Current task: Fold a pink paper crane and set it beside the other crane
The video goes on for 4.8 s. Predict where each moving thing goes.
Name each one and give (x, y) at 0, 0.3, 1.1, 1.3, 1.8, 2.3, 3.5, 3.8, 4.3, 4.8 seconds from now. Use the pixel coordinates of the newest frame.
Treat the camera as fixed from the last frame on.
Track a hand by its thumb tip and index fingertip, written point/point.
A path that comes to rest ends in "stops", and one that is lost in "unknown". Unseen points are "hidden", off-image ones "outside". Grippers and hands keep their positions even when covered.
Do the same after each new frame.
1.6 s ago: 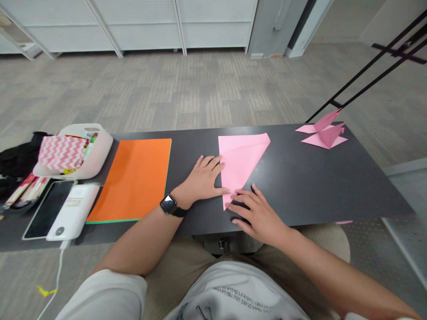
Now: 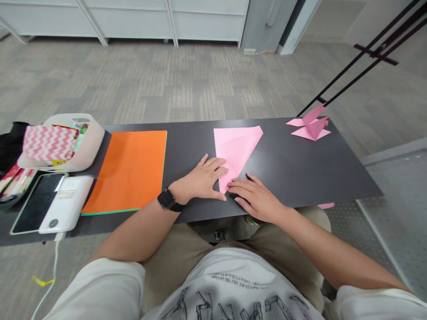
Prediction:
left hand: (225, 199)/(229, 172) (225, 199)/(229, 171) (231, 194)/(230, 169) (230, 197)/(229, 167) (227, 190)/(226, 166) stops
right hand: (237, 199)/(226, 192) (242, 185)/(232, 180) (242, 185)/(233, 180) (241, 189)/(232, 184) (238, 193)/(229, 188) (238, 192)/(230, 187) (240, 187)/(231, 185) (245, 179)/(235, 177) (256, 160)/(248, 157) (261, 148)/(256, 146)

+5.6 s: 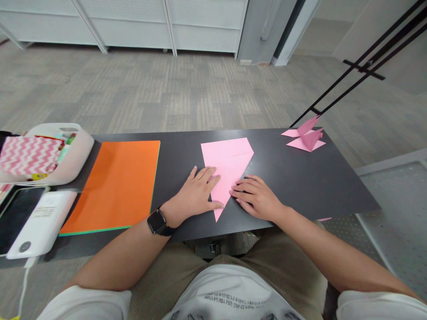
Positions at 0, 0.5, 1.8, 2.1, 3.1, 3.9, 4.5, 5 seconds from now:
left hand: (221, 205)/(220, 179) (224, 208)/(229, 181) (223, 215)/(229, 187) (223, 217)/(229, 186) (226, 219)/(233, 187) (225, 217)/(225, 209) (220, 203)/(220, 195) (224, 195)/(224, 178)
right hand: (238, 200)/(228, 195) (238, 198)/(228, 195) (238, 197)/(227, 194) (241, 193)/(229, 191) (249, 176)/(241, 171) (248, 175)/(240, 172) (248, 175)/(240, 172) (257, 159)/(250, 157)

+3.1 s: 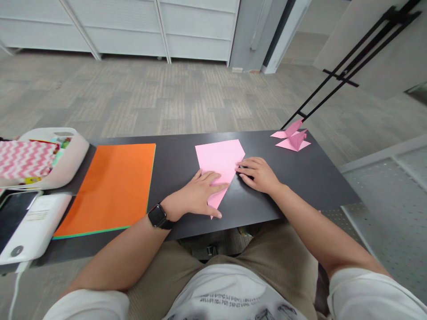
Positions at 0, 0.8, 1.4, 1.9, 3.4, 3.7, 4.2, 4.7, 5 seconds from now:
pink folded paper sheet: (218, 166) (220, 168) (220, 169) (220, 167) (228, 156) (241, 149) (221, 138) (217, 134) (222, 147)
left hand: (221, 216)/(227, 186) (220, 214)/(219, 207) (214, 200)/(215, 194) (219, 194)/(218, 178) (202, 155)/(189, 139) (211, 158)/(205, 144) (203, 149)/(201, 150) (195, 152)/(205, 153) (198, 154)/(203, 156)
right hand: (242, 175)/(234, 170) (241, 174)/(234, 172) (241, 174)/(233, 172) (249, 159)/(242, 158) (253, 144)/(253, 126) (265, 142)/(262, 125) (261, 131)/(246, 134) (242, 149)/(258, 116) (245, 150)/(265, 116)

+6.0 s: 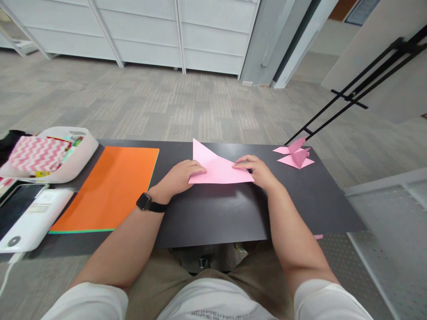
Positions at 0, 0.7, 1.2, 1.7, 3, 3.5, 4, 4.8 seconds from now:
pink folded paper sheet: (216, 170) (213, 163) (209, 168) (207, 167) (205, 167) (205, 167) (205, 167) (211, 169)
left hand: (194, 176)/(207, 175) (196, 168)/(196, 171) (195, 169)/(190, 152) (221, 178)/(225, 173) (217, 176)/(219, 172) (217, 176)/(219, 172) (217, 176)/(219, 172) (200, 171)/(204, 169)
right hand: (238, 174)/(233, 169) (238, 173)/(236, 174) (235, 177)/(234, 173) (233, 178)/(231, 162) (232, 180)/(226, 176) (233, 182)/(226, 176) (232, 177)/(226, 173) (237, 177)/(232, 173)

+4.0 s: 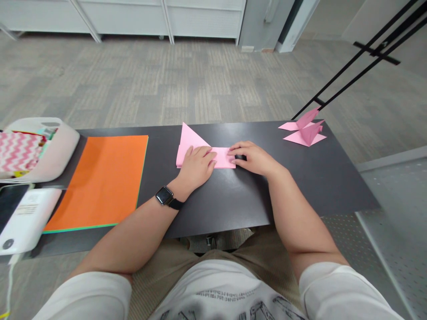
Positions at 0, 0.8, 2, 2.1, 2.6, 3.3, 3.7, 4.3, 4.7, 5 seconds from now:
left hand: (214, 161)/(217, 157) (195, 158)/(200, 155) (192, 158)/(193, 145) (193, 158)/(192, 145) (192, 158)/(192, 146) (192, 159)/(193, 146) (192, 159)/(193, 148) (220, 184)/(223, 170) (220, 185)/(219, 169) (234, 188)/(230, 168)
right hand: (232, 161)/(224, 157) (237, 161)/(231, 157) (212, 168)/(206, 164) (212, 168)/(206, 164) (212, 169)/(206, 165) (218, 158)/(213, 158) (218, 161)/(213, 158) (220, 158)/(214, 157) (231, 155)/(224, 154) (231, 155)/(224, 154)

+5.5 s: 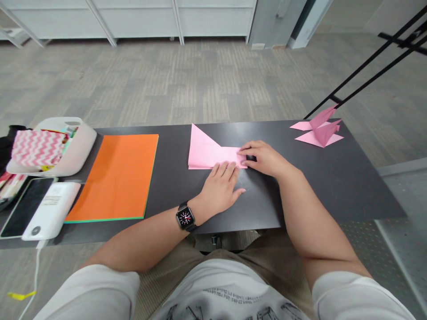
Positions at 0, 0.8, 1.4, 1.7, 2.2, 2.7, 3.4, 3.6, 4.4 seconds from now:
left hand: (244, 190)/(239, 170) (242, 189)/(238, 169) (236, 188)/(232, 168) (234, 189)/(229, 166) (226, 180)/(220, 160) (202, 169)/(206, 160) (199, 174)/(200, 156) (198, 169)/(198, 157) (198, 169)/(201, 155)

